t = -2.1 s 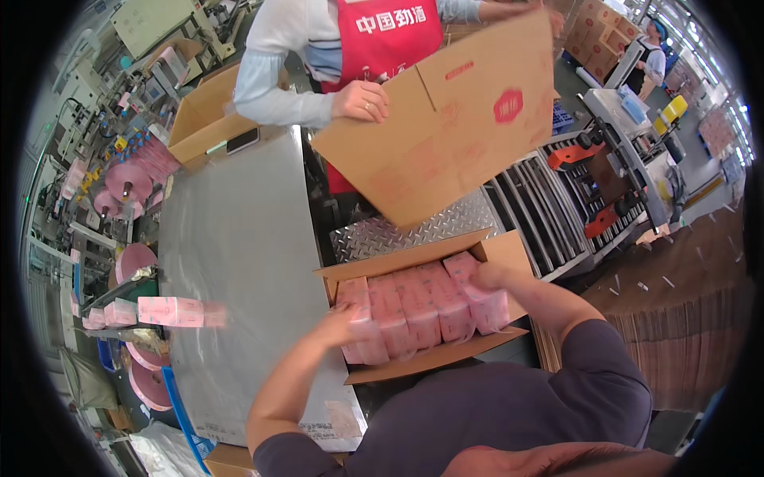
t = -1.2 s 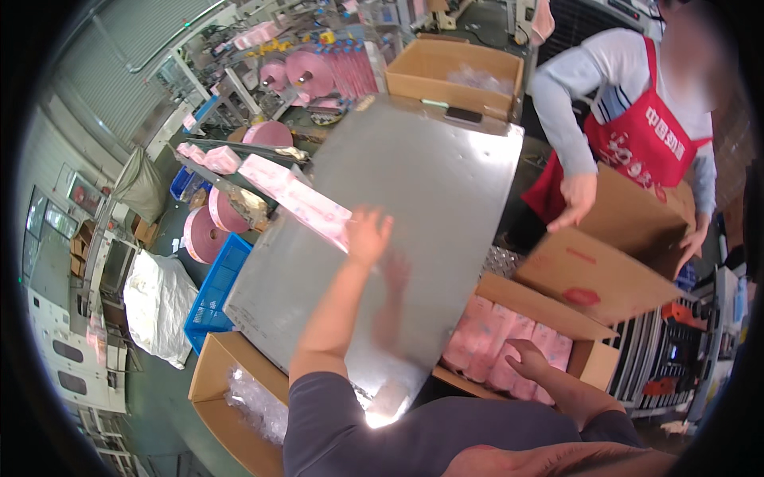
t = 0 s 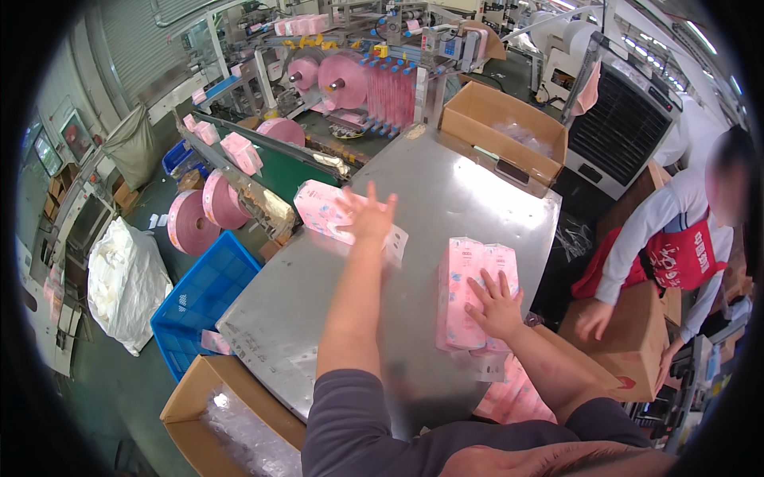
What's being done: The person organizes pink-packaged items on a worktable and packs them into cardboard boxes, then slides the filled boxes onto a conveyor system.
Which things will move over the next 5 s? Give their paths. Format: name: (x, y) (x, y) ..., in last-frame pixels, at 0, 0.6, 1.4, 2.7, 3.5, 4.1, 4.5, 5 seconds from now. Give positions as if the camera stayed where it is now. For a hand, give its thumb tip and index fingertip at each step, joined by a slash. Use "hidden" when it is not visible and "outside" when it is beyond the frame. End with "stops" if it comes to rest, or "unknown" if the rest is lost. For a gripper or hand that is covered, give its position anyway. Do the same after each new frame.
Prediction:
cardboard box with red logo: (547, 382) (547, 382) (547, 382) (547, 382) (547, 382) (547, 382) (547, 382) (578, 406)
pink tissue pack: (499, 296) (500, 299) (501, 316) (494, 321) (601, 437) (594, 430) (583, 422) (584, 424)
pink tissue pack: (461, 295) (469, 299) (472, 322) (458, 327) (579, 425) (582, 424) (570, 418) (571, 415)
pink tissue pack: (337, 215) (457, 315) (457, 315) (442, 328) (602, 414) (614, 426) stops
pink tissue pack: (242, 153) (242, 153) (405, 332) (390, 333) (530, 401) (554, 410) (538, 399) (536, 389)
pink tissue pack: (207, 132) (207, 132) (207, 132) (347, 333) (516, 391) (546, 403) (522, 389) (519, 379)
left hand: (393, 197)/(368, 192) (427, 258)/(403, 235) (418, 387)/(410, 360) (290, 312)/(291, 302) (497, 361)/(489, 363) (543, 420)/(554, 385) (518, 428)/(538, 408) (506, 368)/(492, 351)
right hand: (467, 309)/(473, 282) (468, 314)/(470, 287) (471, 337)/(469, 309) (508, 304)/(489, 304) (615, 398)/(599, 405) (593, 426)/(596, 424) (562, 446)/(565, 427) (608, 430)/(615, 424)

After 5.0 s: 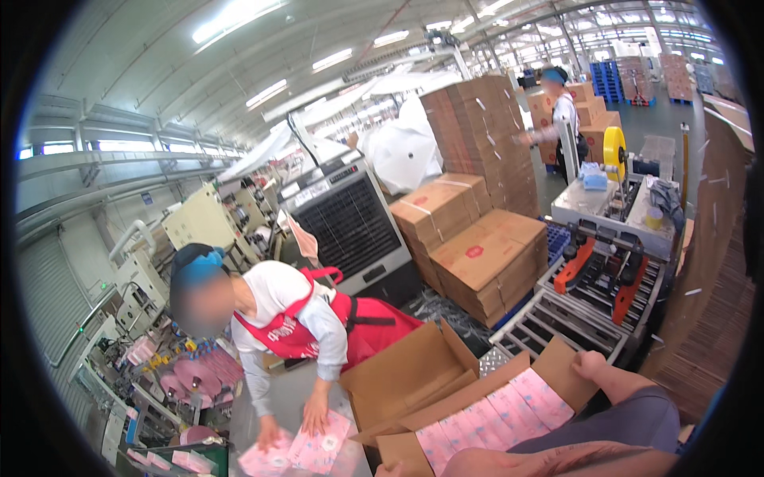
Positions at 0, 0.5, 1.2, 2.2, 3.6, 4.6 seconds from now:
cardboard box with red logo: (489, 417) (476, 431) (528, 393) (594, 281) hidden hidden
cardboard box with red logo: hidden hidden hidden hidden (530, 393) (487, 405)
left hand: (405, 455)/(392, 454) (455, 457)/(423, 441) (477, 434)/(457, 440) (530, 403)/(525, 407) outside/(403, 476) (481, 449)/(468, 454)
right hand: (568, 371)/(574, 357) (492, 399)/(487, 386) (538, 392)/(534, 379) (608, 342)/(610, 329) (584, 283)/(591, 270) (538, 415)/(545, 404)

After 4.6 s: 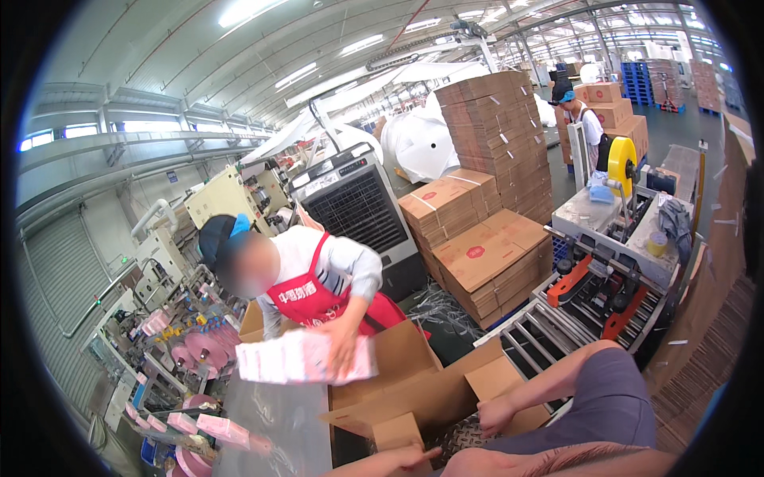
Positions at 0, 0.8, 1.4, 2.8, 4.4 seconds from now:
cardboard box with red logo: (442, 411) (429, 435) (455, 416) (421, 445) (428, 427)
left hand: (429, 451)/(420, 453) (391, 447)/(372, 438) (365, 443)/(391, 449) (356, 473)/outside outside
right hand: (485, 431)/(496, 422) (471, 391)/(462, 367) (450, 419)/(439, 398) (496, 425)/(507, 406) (500, 413)/(506, 404)

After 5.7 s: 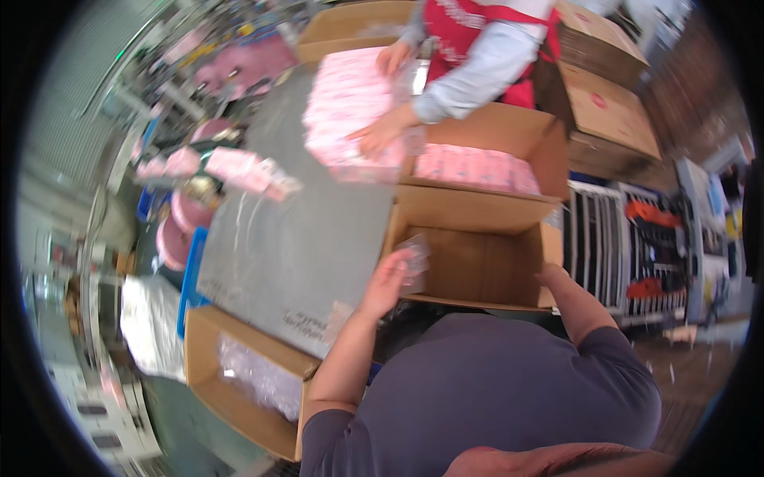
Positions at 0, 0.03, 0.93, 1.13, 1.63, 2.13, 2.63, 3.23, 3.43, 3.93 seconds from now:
small clear plastic packet: (413, 262) (439, 251) (503, 245) (503, 245) (503, 245) hidden hidden hidden hidden hidden
pink tissue pack: (248, 171) (248, 171) (248, 171) (248, 171) (254, 159) (286, 167) (298, 147) (314, 145) (321, 153) (347, 186)
pink tissue pack: (183, 162) (183, 162) (183, 162) (183, 162) (183, 162) (205, 153) (220, 149) (227, 146) (227, 154) (244, 184)
pink tissue pack: hidden hidden (178, 151) (178, 151) (178, 151) (178, 151) (216, 153) (226, 164) stops
pink tissue pack: hidden hidden hidden (152, 153) (152, 153) (152, 153) (152, 153) (239, 165) (256, 192) (274, 233)
left hand: (402, 265)/(407, 252) (424, 266)/(428, 249) (429, 282)/(423, 260) (357, 237)/(348, 222) (327, 174)/(309, 157) (294, 144)/(283, 137) (285, 170)/(276, 159) (270, 177)/(265, 171) (293, 219)/(284, 206) (265, 188)/(243, 172)
right hand: (538, 278)/(546, 274) (536, 278)/(545, 275) (595, 333)/(344, 462) (455, 356)/(256, 392) (272, 231)/(190, 267) (340, 205)/(342, 173) (321, 180)/(324, 157) (323, 176)/(326, 153) (330, 187)/(329, 163) (346, 224)/(346, 195)

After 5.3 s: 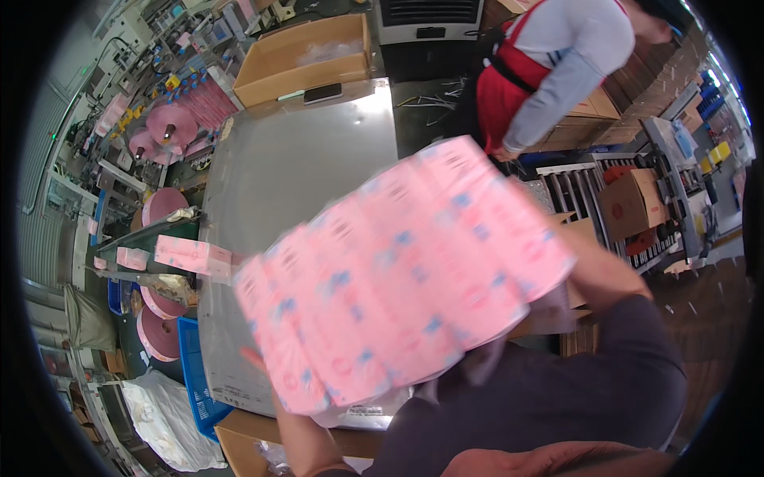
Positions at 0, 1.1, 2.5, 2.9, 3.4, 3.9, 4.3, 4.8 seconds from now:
pink tissue pack: (499, 217) (527, 277) hidden hidden hidden hidden hidden hidden
pink tissue pack: (444, 253) (504, 283) hidden hidden hidden hidden hidden hidden
pink tissue pack: (390, 286) (479, 289) hidden hidden hidden hidden hidden hidden
pink tissue pack: (333, 315) (453, 293) hidden hidden hidden hidden hidden hidden
pink tissue pack: (282, 336) (446, 282) hidden hidden hidden hidden hidden hidden
pink tissue pack: (191, 256) (191, 256) (350, 242) (356, 256) (351, 260) (349, 258) (342, 262) (352, 255)
pink tissue pack: (132, 258) (132, 258) (265, 291) (288, 335) (264, 336) (263, 321) (251, 333) (268, 320)
pink tissue pack: hidden hidden (92, 308) (92, 308) (161, 277) (289, 308) (303, 300) (303, 300)
left hand: (262, 327)/(283, 308) (458, 334)/(458, 307) (359, 291)/(341, 271) (349, 299)/(315, 286) (224, 225)/(199, 225) (349, 329)/(321, 302) (241, 246)/(213, 238) (272, 301)/(265, 291)
right hand: (499, 188)/(463, 202) (505, 329)/(488, 316) (360, 274)/(349, 239) (352, 293)/(333, 262) stops

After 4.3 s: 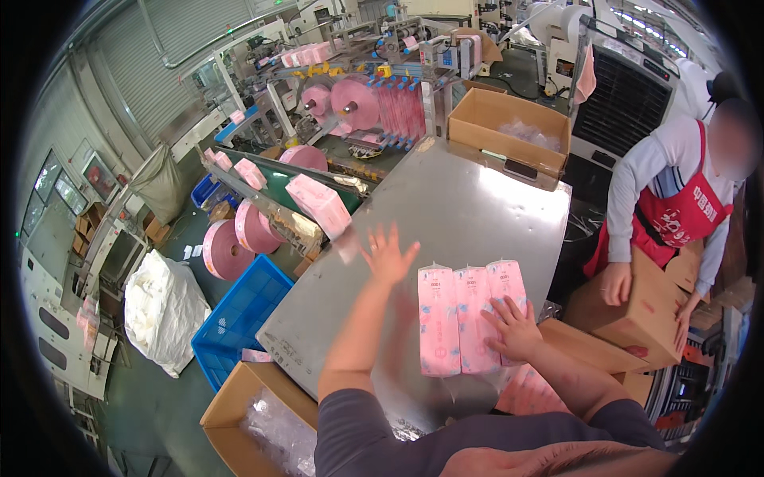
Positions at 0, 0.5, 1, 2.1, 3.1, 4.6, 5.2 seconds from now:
cardboard box with red logo: (571, 372) (571, 372) (571, 372) (571, 372) (571, 372) (597, 387) (582, 400)
pink tissue pack: (510, 310) (511, 310) (512, 313) (508, 321) (616, 416) hidden hidden
pink tissue pack: (475, 320) (484, 318) (481, 323) (482, 324) (613, 411) hidden hidden
pink tissue pack: (438, 321) (438, 321) (438, 321) (441, 331) (580, 404) hidden hidden
pink tissue pack: (319, 205) (407, 270) (412, 327) (442, 315) (618, 400) hidden hidden
pink tissue pack: (251, 173) (251, 173) (251, 173) (396, 320) (631, 393) hidden hidden
left hand: (419, 248)/(395, 225) (409, 306)/(405, 294) (409, 317)/(398, 288) (358, 319)/(371, 314) (539, 395)/(537, 372) (575, 429)/(591, 387) (548, 373)/(541, 357)
right hand: (487, 342)/(485, 312) (488, 341)/(487, 310) (489, 345)/(488, 315) (521, 307)/(503, 308) (617, 405)/(624, 400) (598, 404)/(601, 399) (596, 419)/(611, 405)

